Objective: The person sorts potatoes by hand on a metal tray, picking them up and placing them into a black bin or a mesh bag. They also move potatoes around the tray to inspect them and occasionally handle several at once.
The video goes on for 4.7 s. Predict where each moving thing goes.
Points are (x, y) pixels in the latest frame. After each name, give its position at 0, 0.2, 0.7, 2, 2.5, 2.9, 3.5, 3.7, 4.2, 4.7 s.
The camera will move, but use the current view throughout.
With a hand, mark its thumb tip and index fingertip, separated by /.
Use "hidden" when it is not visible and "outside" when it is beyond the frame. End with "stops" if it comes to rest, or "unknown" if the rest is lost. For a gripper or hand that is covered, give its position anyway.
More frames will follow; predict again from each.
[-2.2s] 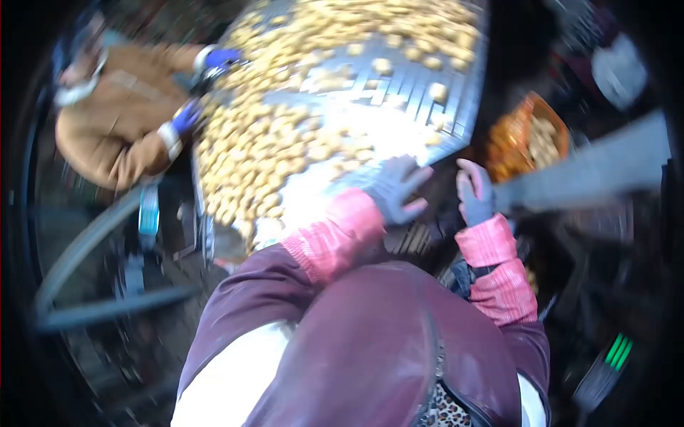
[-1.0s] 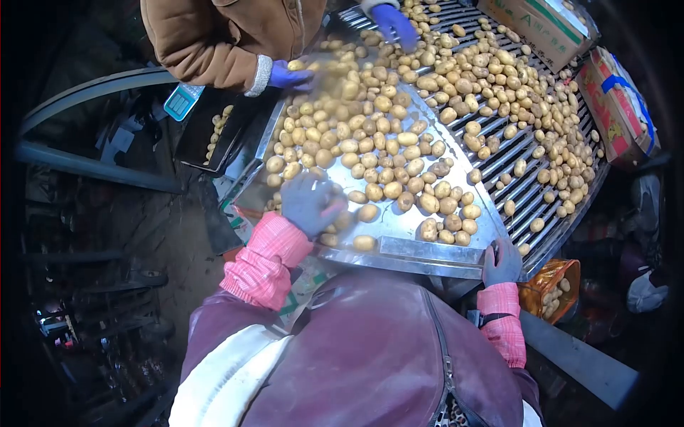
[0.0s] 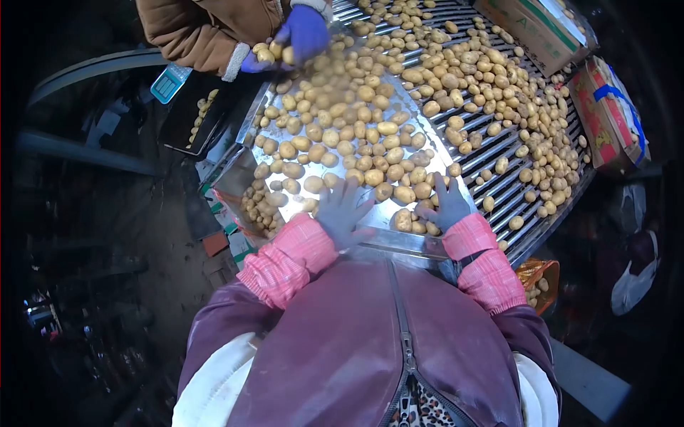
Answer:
round yellow potato: hidden hidden hidden (348, 187) (362, 180) (370, 166) (367, 175) (378, 174) (368, 192) (379, 212)
oblong yellow potato: hidden hidden hidden hidden hidden (386, 137) (375, 158) (388, 162) (381, 181) (391, 201)
yellow potato: hidden hidden hidden hidden hidden hidden hidden (376, 145) (364, 163) (380, 178)
yellow potato: hidden hidden hidden hidden hidden hidden (463, 102) (463, 102) (459, 121) (412, 182)
left hand: (369, 231)/(370, 198) (359, 206)/(353, 180) (330, 145)/(336, 130) (349, 167)/(357, 165) (366, 162)/(371, 159) (371, 134)/(385, 137) (370, 148)/(377, 146) (369, 137)/(393, 146) (351, 149)/(384, 161) (365, 157)/(401, 162)
right hand: (422, 212)/(438, 175) (413, 191)/(427, 159) (423, 182)/(430, 158) (383, 144)/(381, 117) (407, 88)/(414, 71) (393, 141)/(390, 118) (422, 103)/(418, 92) (401, 129)/(397, 114) (459, 115)/(454, 106) (463, 147)/(466, 133)

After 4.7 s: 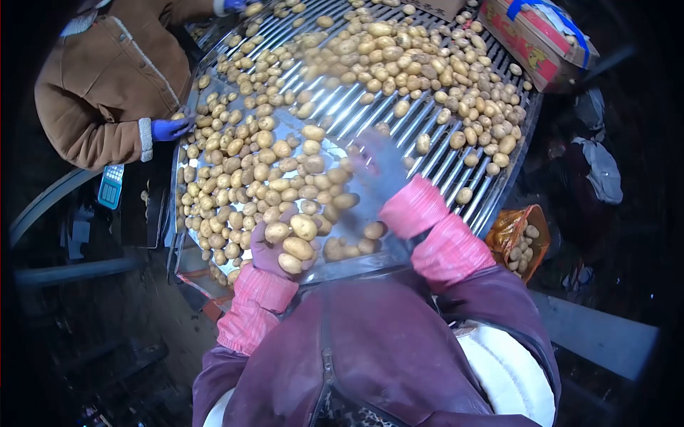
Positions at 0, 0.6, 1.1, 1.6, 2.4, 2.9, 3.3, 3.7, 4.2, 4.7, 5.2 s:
round yellow potato: (290, 263) (310, 260) (315, 247) (317, 246) (296, 296) (296, 285) (300, 280) (295, 279) (287, 286) (282, 293) (300, 284)
oblong yellow potato: (298, 248) (321, 246) (323, 234) (327, 233) (304, 280) (306, 270) (310, 267) (305, 265) (298, 274) (292, 281) (315, 274)
yellow potato: (278, 231) (302, 228) (305, 216) (309, 214) (286, 260) (290, 251) (299, 247) (291, 245) (283, 251) (278, 260) (307, 250)
yellow potato: (303, 226) (332, 226) (336, 212) (342, 211) (316, 263) (318, 256) (326, 252) (318, 250) (308, 259) (301, 269) (332, 264)
large oval potato: hidden hidden hidden hidden hidden (476, 216) (515, 241) hidden hidden hidden hidden
long tan potato: hidden hidden hidden hidden (402, 190) (402, 190) (402, 190) (402, 190) (402, 190) (404, 214) (406, 243)
left hand: (255, 219)/(295, 204) (285, 214)/(324, 204) (288, 201)/(325, 194) (294, 196)/(327, 191) (267, 246)/(306, 235) (275, 237)/(309, 230) (285, 229)/(321, 230) (278, 229)/(312, 225) (265, 234)/(305, 231) (260, 246)/(302, 244) (295, 232)/(333, 236)
right hand: (352, 159)/(351, 140) (389, 155)/(392, 136) (493, 108)/(506, 102) (476, 125)/(483, 117) (472, 176)/(479, 154) (491, 198)/(476, 191) (518, 231)/(517, 224) (488, 201)/(484, 190) (413, 196)/(414, 189) (379, 211)/(388, 188) (427, 233)/(410, 221)

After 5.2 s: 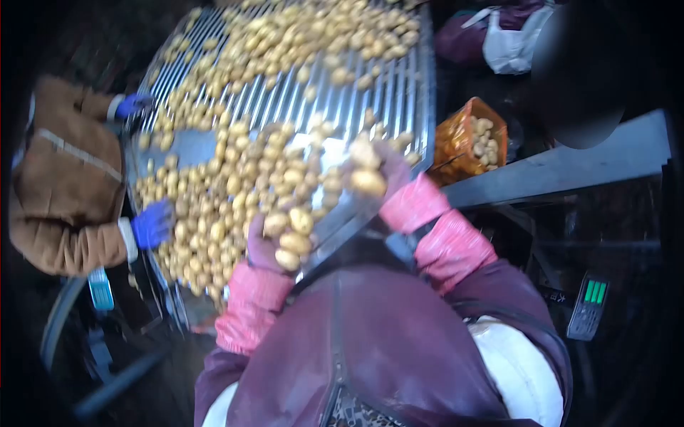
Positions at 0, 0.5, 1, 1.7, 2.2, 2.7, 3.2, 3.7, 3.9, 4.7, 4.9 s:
round yellow potato: (286, 258) (392, 252) (462, 276) hidden hidden hidden hidden hidden hidden hidden hidden
oblong yellow potato: (295, 242) (406, 242) (470, 274) hidden hidden hidden hidden hidden hidden hidden hidden
yellow potato: (276, 224) (403, 219) (478, 259) hidden hidden hidden hidden hidden hidden hidden hidden
yellow potato: (301, 220) (421, 229) (477, 276) hidden hidden hidden hidden hidden hidden hidden hidden
long tan potato: (368, 181) (417, 237) (449, 274) hidden hidden hidden hidden hidden hidden hidden hidden
pale potato: (364, 154) (457, 223) (498, 273) hidden hidden hidden hidden hidden hidden hidden hidden
left hand: (256, 212)/(293, 200) (398, 201)/(422, 221) (484, 257)/(480, 269) (577, 316)/(575, 307) (546, 352)/(553, 333) (295, 234)/(295, 241) (308, 267)/(301, 253) (305, 259)/(293, 246) (268, 246)/(239, 234) (268, 228)/(245, 212) (270, 236)/(250, 220)
right hand: (371, 148)/(351, 149) (457, 220)/(433, 224) (502, 267)/(494, 263) (497, 303)/(497, 299) (470, 217)/(469, 204) (398, 165)/(394, 133) (381, 171)/(368, 128) (324, 154)/(303, 121) (335, 173)/(320, 145) (337, 203)/(324, 175) (339, 202)/(326, 175)

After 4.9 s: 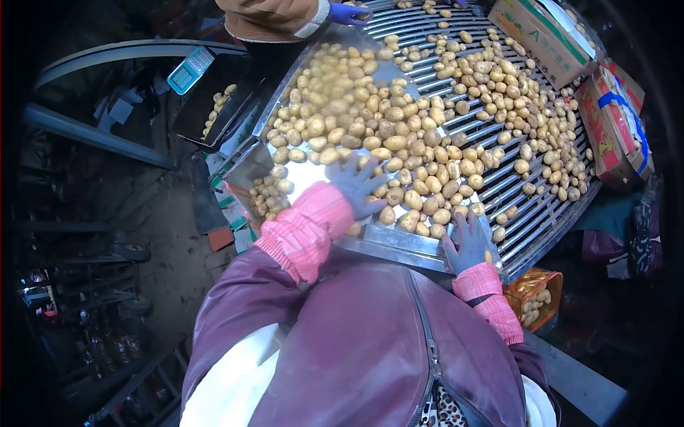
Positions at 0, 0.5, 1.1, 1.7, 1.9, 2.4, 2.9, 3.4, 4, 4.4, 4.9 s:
left hand: (385, 204)/(383, 177) (327, 118)/(319, 95) (339, 178)/(337, 153) (375, 232)/(374, 196) (360, 212)/(357, 181) (309, 180)/(306, 160) (346, 223)/(337, 217) (346, 223)/(338, 218) (342, 228)/(335, 220) (289, 235)/(276, 218) (291, 243)/(275, 227)
right hand: (445, 239)/(459, 214) (447, 239)/(461, 215) (439, 236)/(452, 201) (401, 198)/(402, 161) (397, 208)/(392, 173) (420, 153)/(417, 129) (415, 158)/(403, 134) (457, 214)/(454, 198) (394, 223)/(386, 173) (395, 220)/(399, 182) (314, 211)/(315, 174)

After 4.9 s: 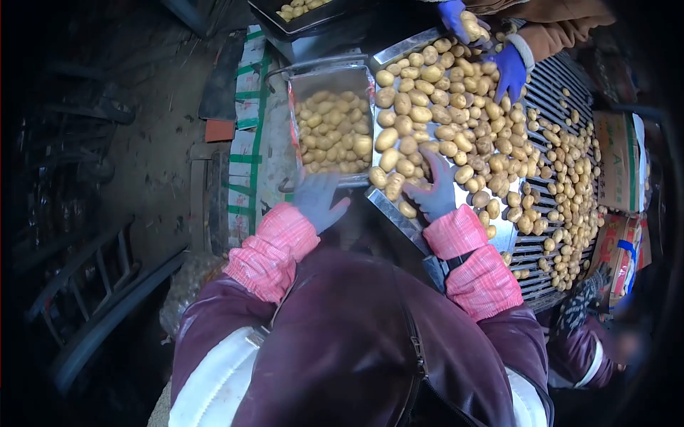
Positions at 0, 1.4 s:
right hand: (402, 187)/(423, 149) (421, 178)/(419, 145)

